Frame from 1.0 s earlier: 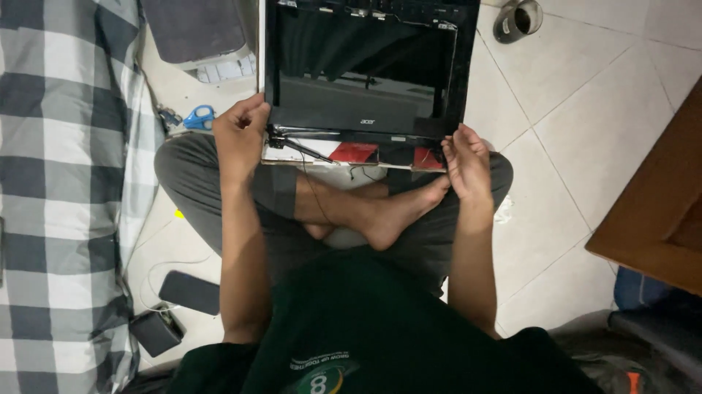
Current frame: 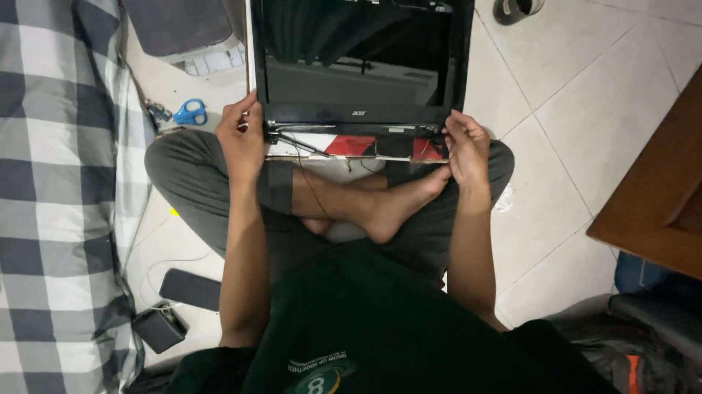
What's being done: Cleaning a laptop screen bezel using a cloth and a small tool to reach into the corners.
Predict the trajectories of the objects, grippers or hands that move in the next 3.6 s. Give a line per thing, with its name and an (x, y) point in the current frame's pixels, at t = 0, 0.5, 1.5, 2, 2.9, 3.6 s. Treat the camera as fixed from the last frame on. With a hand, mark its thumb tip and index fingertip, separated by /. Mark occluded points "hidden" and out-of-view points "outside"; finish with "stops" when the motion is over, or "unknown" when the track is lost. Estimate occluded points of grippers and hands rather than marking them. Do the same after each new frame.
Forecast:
left hand: (257, 108)/(255, 95) (255, 111)/(254, 96) (240, 116)/(256, 99) (253, 128)/(256, 120) (251, 126)/(250, 125) (254, 124)/(257, 112)

